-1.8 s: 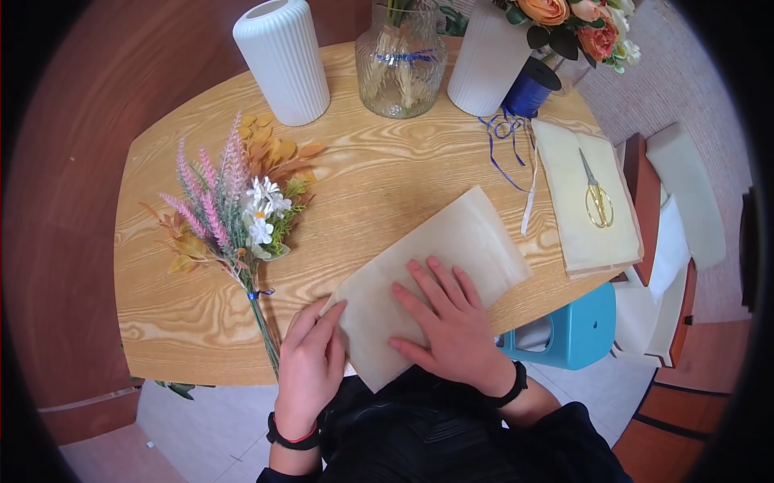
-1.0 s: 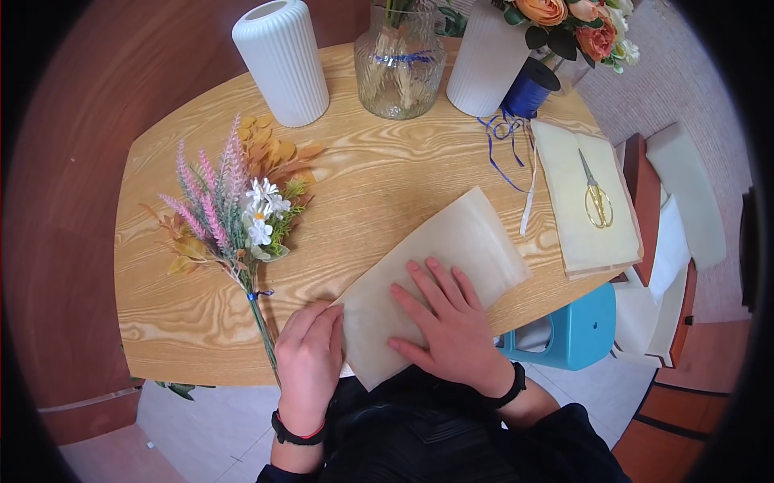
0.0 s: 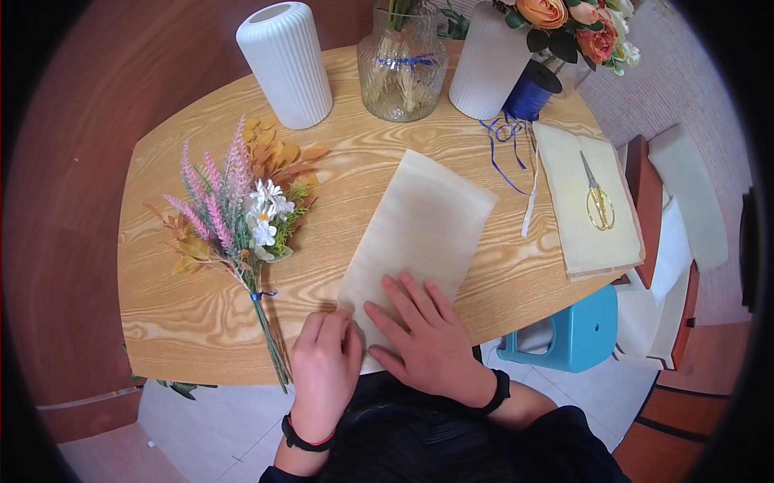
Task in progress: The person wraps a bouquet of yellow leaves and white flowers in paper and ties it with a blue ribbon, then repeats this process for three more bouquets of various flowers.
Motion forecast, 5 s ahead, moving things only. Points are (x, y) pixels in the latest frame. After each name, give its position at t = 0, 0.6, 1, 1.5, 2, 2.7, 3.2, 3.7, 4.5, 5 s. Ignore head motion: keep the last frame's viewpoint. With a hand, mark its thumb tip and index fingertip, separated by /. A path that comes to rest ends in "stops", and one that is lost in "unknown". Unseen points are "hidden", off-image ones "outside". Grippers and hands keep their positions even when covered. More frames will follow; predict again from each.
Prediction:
left hand: (352, 328)/(347, 319) (337, 318)/(336, 305) (333, 313)/(329, 303) (330, 306)/(326, 307) (329, 306)/(322, 310) (362, 335)/(342, 306) (358, 338)/(354, 320) (349, 330)/(348, 314) (339, 327)/(339, 320) (336, 320)/(332, 316)

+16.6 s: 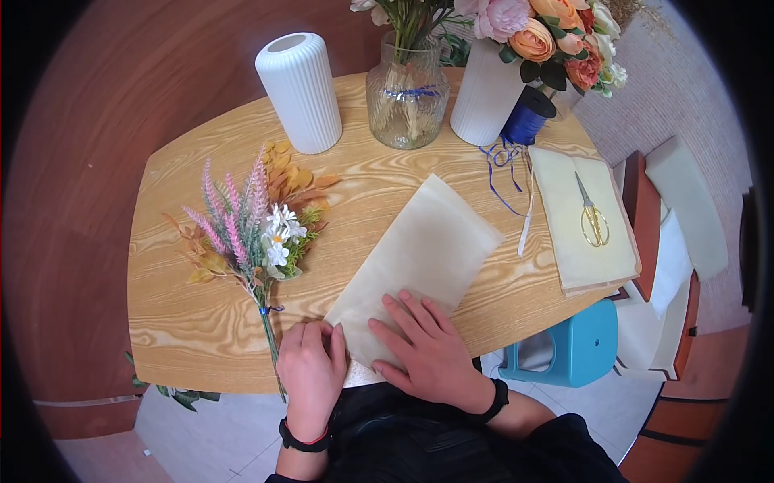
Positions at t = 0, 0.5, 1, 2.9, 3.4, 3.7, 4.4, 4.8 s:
folded beige wrapping paper: (414, 273) (414, 273) (414, 272) (415, 273) (414, 272) (417, 275) (458, 304) (537, 331)
left hand: (335, 328)/(326, 335) (335, 329)/(326, 336) (336, 328)/(327, 335) (336, 329)/(328, 336) (330, 327)/(322, 331) (334, 325)/(323, 325) (333, 352)/(330, 344) (439, 320)/(434, 316)

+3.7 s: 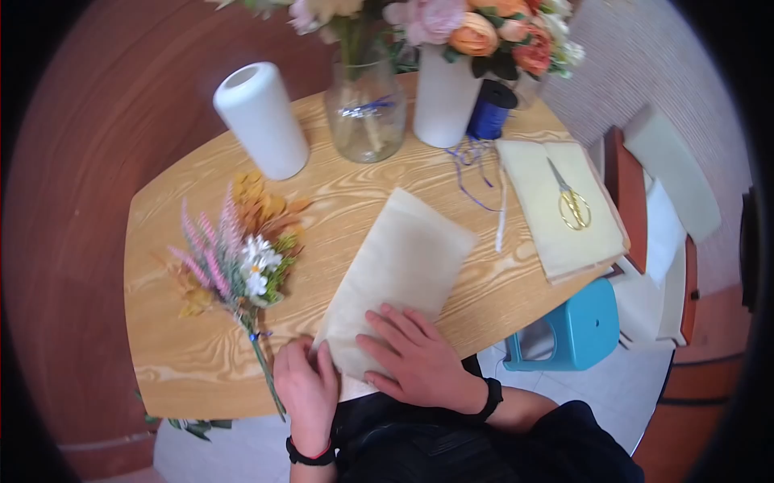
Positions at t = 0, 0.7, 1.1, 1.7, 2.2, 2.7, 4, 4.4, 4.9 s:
folded beige wrapping paper: (393, 287) (435, 312) (516, 330) (589, 226) (571, 220) stops
gold-handled scissors: (568, 197) (568, 197) (568, 193) (668, 190) (577, 186) (551, 195) stops
bouquet of pink and white flowers with yellow leaves: (235, 268) (235, 268) (235, 268) (235, 268) (235, 268) (235, 268) (283, 296) stops
short blue ribbon tie: (255, 337) (255, 337) (255, 337) (255, 337) (255, 337) (255, 337) (332, 349) (336, 353) (334, 359)
left hand: (320, 345)/(309, 347) (315, 373)/(312, 365) (408, 333)/(404, 330) (538, 181)/(536, 184) (548, 281)/(541, 246) (277, 389)/(258, 380) (320, 356)/(321, 348) (322, 359)/(321, 349) (326, 367)/(329, 361)
right hand: (373, 375)/(369, 339) (557, 254)/(562, 239) (579, 212)/(579, 204) (660, 212)/(668, 211) (584, 208)/(590, 199) (555, 247)/(555, 245) (365, 392)/(367, 383) (364, 391)/(362, 382) (356, 392)/(360, 380)

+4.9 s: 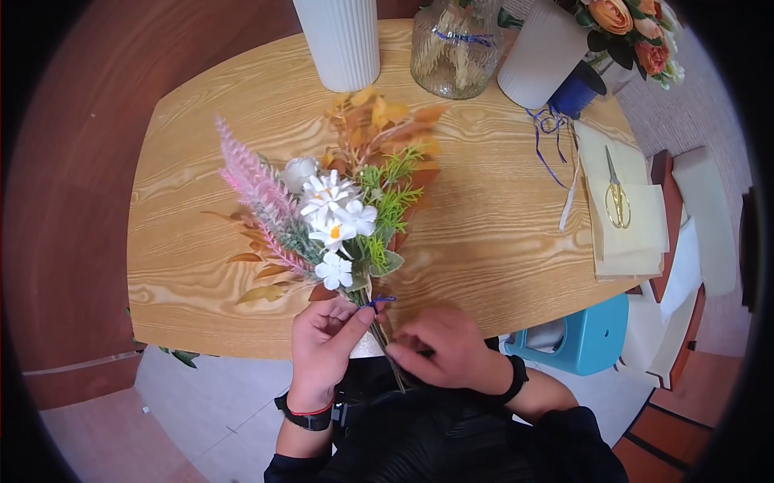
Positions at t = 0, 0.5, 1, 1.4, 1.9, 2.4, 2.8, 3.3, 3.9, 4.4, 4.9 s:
bouquet of pink and white flowers with yellow leaves: (329, 223) (337, 225) (359, 227) (343, 224) (346, 220) (323, 224) (330, 226) (326, 225) (297, 226) (340, 226) (353, 228)
short blue ribbon tie: (373, 304) (374, 315) (377, 319) (373, 315) (371, 313) (372, 319) (374, 322) (374, 323) (365, 319) (375, 325) (392, 322)
left hand: (367, 313)/(372, 307) (371, 324)/(368, 303) (384, 335)/(376, 299) (371, 333)/(358, 317) (373, 329)/(364, 301) (370, 328)/(352, 288) (376, 330)/(354, 286) (373, 333)/(356, 290) (352, 322)/(347, 291) (371, 339)/(360, 293) (379, 338)/(373, 309)
right hand: (396, 348)/(403, 335) (394, 313)/(392, 305) (399, 310)/(400, 303) (427, 283)/(424, 283) (423, 295)/(414, 291) (390, 330)/(395, 314) (391, 328)/(393, 309) (397, 332)/(398, 324) (426, 341)/(431, 337) (398, 327)/(400, 311) (395, 331)/(397, 319)

